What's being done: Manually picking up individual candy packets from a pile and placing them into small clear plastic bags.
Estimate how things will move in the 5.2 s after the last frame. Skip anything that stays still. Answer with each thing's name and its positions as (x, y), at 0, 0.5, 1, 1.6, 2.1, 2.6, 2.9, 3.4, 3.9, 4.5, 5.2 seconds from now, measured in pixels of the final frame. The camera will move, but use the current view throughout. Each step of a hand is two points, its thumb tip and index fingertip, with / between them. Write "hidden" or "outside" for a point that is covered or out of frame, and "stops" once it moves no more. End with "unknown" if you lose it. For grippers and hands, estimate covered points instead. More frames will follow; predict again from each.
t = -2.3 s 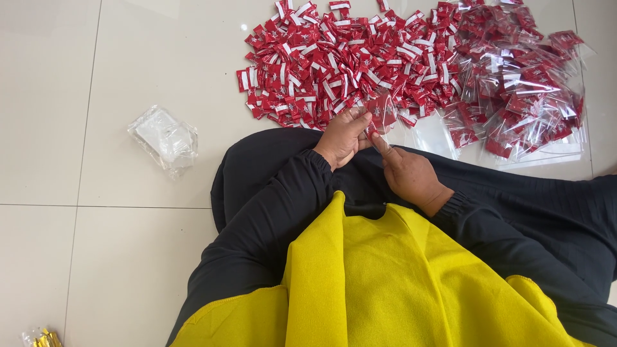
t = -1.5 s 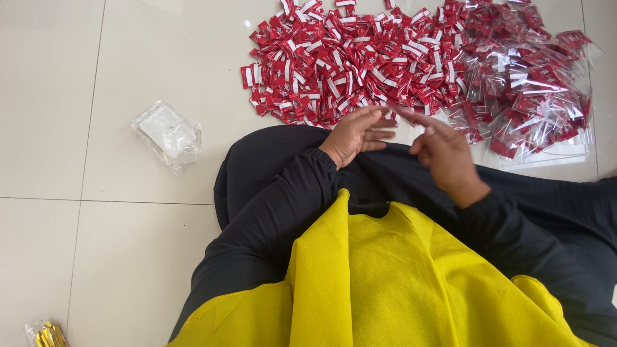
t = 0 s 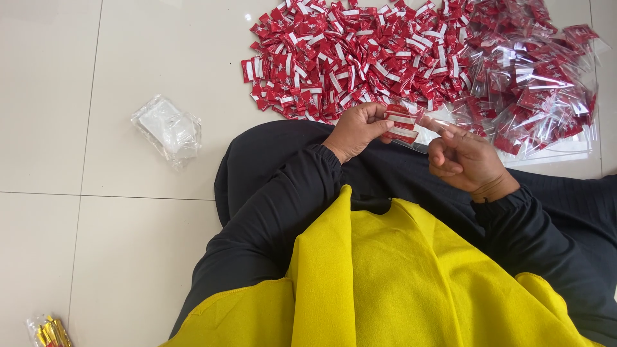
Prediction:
clear plastic bag with red candies: (410, 127) (409, 115) (405, 117) (410, 117) (409, 115) (401, 104) (400, 107) (401, 108) (401, 109) (401, 107) (403, 114)
red candy packet: hidden hidden hidden (417, 116) (417, 118) (463, 113) (455, 124) (449, 143) (455, 145) (455, 145) (449, 147)
left hand: (393, 124)/(394, 117) (388, 113)/(390, 108) (386, 110)/(393, 105) (388, 113)/(395, 108) (389, 114)/(396, 109) (383, 116)/(388, 97) (385, 120)/(386, 101) (389, 118)/(389, 102) (389, 117)/(388, 102) (386, 117)/(387, 103) (391, 121)/(392, 110)
right hand: (447, 133)/(425, 111) (430, 138)/(424, 118) (430, 142)/(416, 129) (410, 130)/(412, 124) (413, 134)/(417, 130) (466, 128)/(472, 102) (460, 140)/(453, 112) (429, 137)/(421, 123) (440, 131)/(431, 118) (440, 135)/(431, 118) (435, 137)/(422, 119)

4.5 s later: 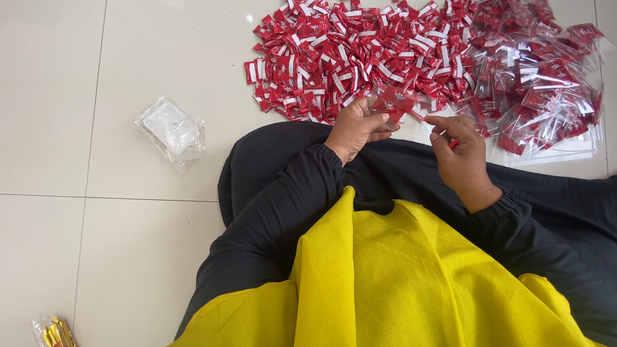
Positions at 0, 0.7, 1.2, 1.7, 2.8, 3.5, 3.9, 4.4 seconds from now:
clear plastic bag with red candies: (399, 107) (401, 114) (401, 117) (404, 127) (402, 134) (401, 140) stops
red candy packet: (453, 144) (447, 146) (448, 150) (443, 153) (450, 160) (448, 161) (453, 163) (443, 163)
left hand: (384, 117)/(385, 103) (389, 120)/(390, 110) (389, 124)/(390, 115) (395, 136)/(398, 115) (392, 127)/(391, 118) (394, 131)/(394, 122) stops
right hand: (437, 134)/(428, 117) (433, 136)/(419, 118) (435, 141)/(422, 115) (435, 142)/(418, 115) (439, 152)/(416, 131) (437, 158)/(414, 133) (440, 168)/(412, 148) (425, 172)/(403, 156)

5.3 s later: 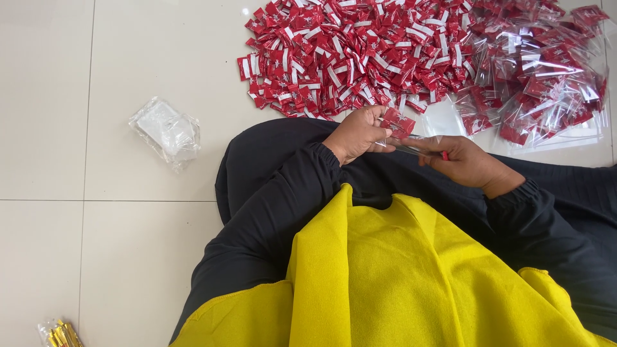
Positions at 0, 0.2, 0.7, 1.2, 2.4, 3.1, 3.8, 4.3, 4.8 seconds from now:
clear plastic bag with red candies: (400, 131) (398, 128) (389, 117) (394, 120) (396, 124) (390, 116) stops
red candy packet: (444, 155) (449, 154) (458, 133) (471, 132) (420, 159) (454, 142) (424, 126) (407, 128) (403, 129)
left hand: (386, 135)/(397, 117) (380, 132)/(391, 112) (370, 126)/(381, 109) (376, 124)/(385, 111) (386, 113)/(388, 105) (376, 108)/(380, 103) (378, 104)/(377, 101) stops
right hand: (427, 162)/(403, 139) (428, 165)/(412, 133) (464, 145)/(458, 125) (471, 133)/(470, 125) (429, 157)/(408, 125) (457, 134)/(451, 119) (438, 128)/(443, 125) (422, 128)/(420, 126) (434, 137)/(419, 123)

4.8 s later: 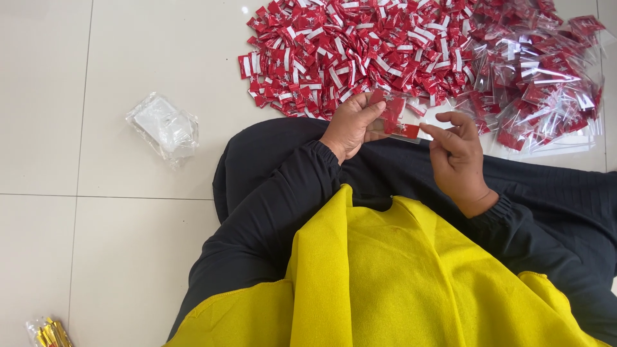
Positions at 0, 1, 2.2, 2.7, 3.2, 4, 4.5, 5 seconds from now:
clear plastic bag with red candies: (395, 117) (396, 127) (397, 133) (392, 131) (394, 149) hidden hidden hidden
red candy packet: (404, 130) (385, 135) (387, 141) (380, 138) (380, 155) hidden hidden hidden
small clear plastic bag: hidden hidden hidden hidden hidden hidden (441, 132) (448, 146)
left hand: (381, 104)/(381, 102) (389, 113)/(390, 109) (391, 123)/(390, 124) (382, 124)/(385, 116) (382, 133)/(382, 132) (370, 124)/(372, 126) stops
right hand: (435, 139)/(420, 125) (428, 146)/(398, 141) (431, 133)/(399, 129) (439, 134)/(417, 129) (416, 146)/(418, 140) (498, 157)/(497, 151) (471, 160)/(469, 145) (449, 182)/(445, 182)

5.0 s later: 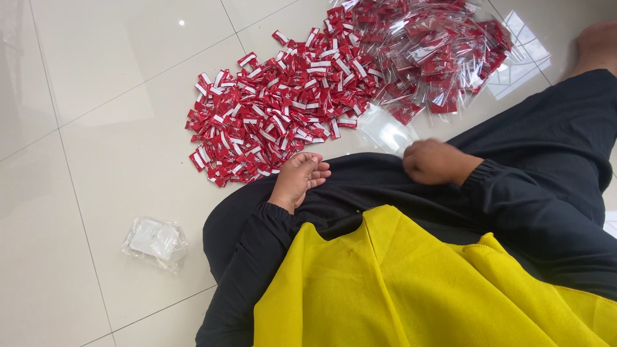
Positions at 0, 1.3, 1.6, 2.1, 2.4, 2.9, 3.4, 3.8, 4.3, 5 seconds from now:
small clear plastic bag: (395, 140) (313, 150) (313, 146) (310, 155) (302, 149) (307, 147) (305, 145) (309, 147) (292, 138) (295, 139)
red candy packet: hidden hidden hidden hidden hidden (327, 133) (318, 144) (328, 146) (328, 154) (321, 149)
left hand: (315, 159)/(318, 158) (318, 154)/(321, 149) (309, 149)/(317, 143) (300, 143)/(304, 143) (286, 141)/(291, 143) (297, 139)/(299, 140) (298, 137)/(299, 136) (299, 137)/(301, 136) (280, 133)/(285, 134) (284, 133)/(289, 135)
right hand: (411, 172)/(410, 173) (330, 176)/(331, 173) (330, 157)/(337, 135) (338, 163)/(337, 162) (337, 148)/(327, 141) (337, 142)/(324, 131) (341, 154)/(333, 148) (339, 149)/(337, 143) (342, 159)/(341, 153) (334, 154)/(331, 149)

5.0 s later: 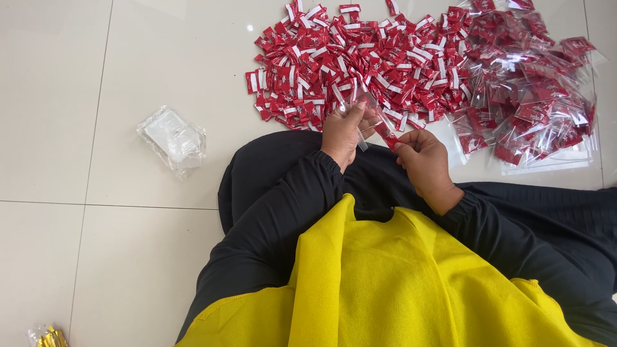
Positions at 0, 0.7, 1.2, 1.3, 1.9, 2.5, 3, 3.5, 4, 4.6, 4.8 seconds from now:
small clear plastic bag: (362, 116) (368, 122) (373, 126) (375, 128) (377, 136) (365, 122) (365, 121) (363, 118) (361, 116) (370, 119) (372, 119)
red candy packet: (388, 136) (384, 131) (379, 122) (379, 120) (381, 120) (370, 113) (371, 111) (370, 108) (370, 105) (377, 106) (379, 105)
red candy packet: hidden hidden hidden hidden hidden hidden (411, 126) (416, 132) (395, 132) (382, 134) (379, 133)
left hand: (359, 104)/(361, 109) (368, 117)/(366, 112) (373, 122)/(371, 117) (377, 122)/(375, 116) (374, 129)/(374, 124) (362, 118)/(361, 117) (361, 116)/(359, 111) (359, 116)/(360, 111) (358, 111)/(360, 110) (364, 112)/(365, 110) (369, 113)/(369, 112)
right hand: (399, 147)/(398, 141) (402, 156)/(392, 142) (395, 162)/(384, 136) (393, 162)/(381, 136) (394, 165)/(384, 136) (405, 140)/(394, 126) (418, 133)/(412, 125) (416, 143)/(425, 136) (399, 144)/(404, 136) (393, 141)/(393, 136) (394, 143)/(395, 133)

